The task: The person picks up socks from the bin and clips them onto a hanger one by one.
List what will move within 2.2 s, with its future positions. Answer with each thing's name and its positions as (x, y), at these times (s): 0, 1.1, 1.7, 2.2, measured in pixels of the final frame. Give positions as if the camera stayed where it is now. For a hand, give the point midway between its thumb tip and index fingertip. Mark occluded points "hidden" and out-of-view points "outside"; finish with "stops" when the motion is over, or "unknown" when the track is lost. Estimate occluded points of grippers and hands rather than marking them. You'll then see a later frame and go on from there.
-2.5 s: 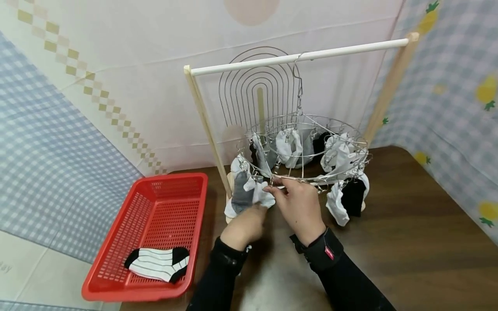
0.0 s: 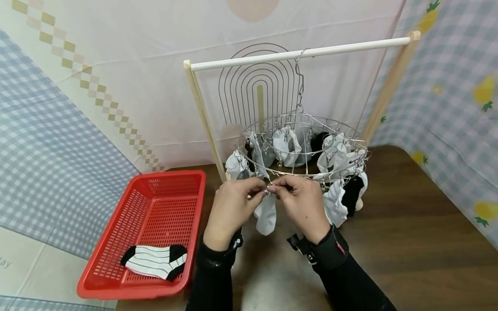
white sock: (265, 213) (258, 204) stops
left hand: (267, 190) (256, 193) (266, 175) (266, 174)
right hand: (272, 185) (327, 181) (310, 183) (294, 186)

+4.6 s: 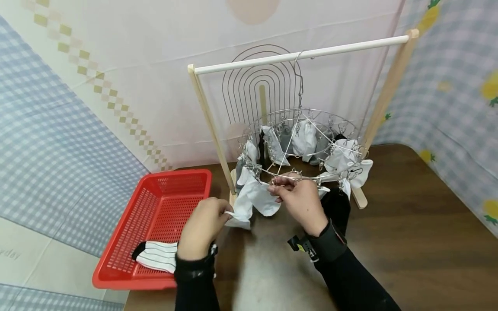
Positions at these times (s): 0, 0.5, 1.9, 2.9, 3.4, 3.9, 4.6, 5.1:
white sock: (241, 210) (255, 225) (266, 212) (262, 206) stops
left hand: (232, 215) (259, 202) (264, 193) (271, 176) (272, 175) (272, 175) (258, 174) unknown
right hand: (273, 185) (273, 186) (276, 198) (297, 182) (287, 188) (275, 189) stops

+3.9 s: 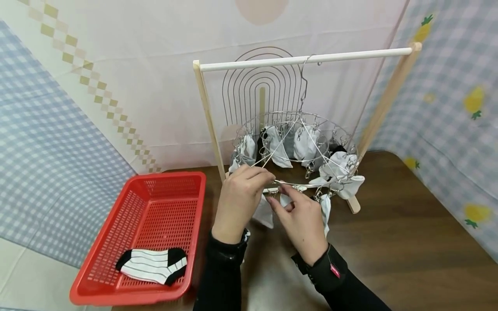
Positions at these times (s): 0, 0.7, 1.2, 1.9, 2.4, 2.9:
black-and-white striped sock: (152, 265) (152, 265) (152, 265) (175, 242) (261, 243) (267, 221)
left hand: (274, 177) (260, 176) unknown

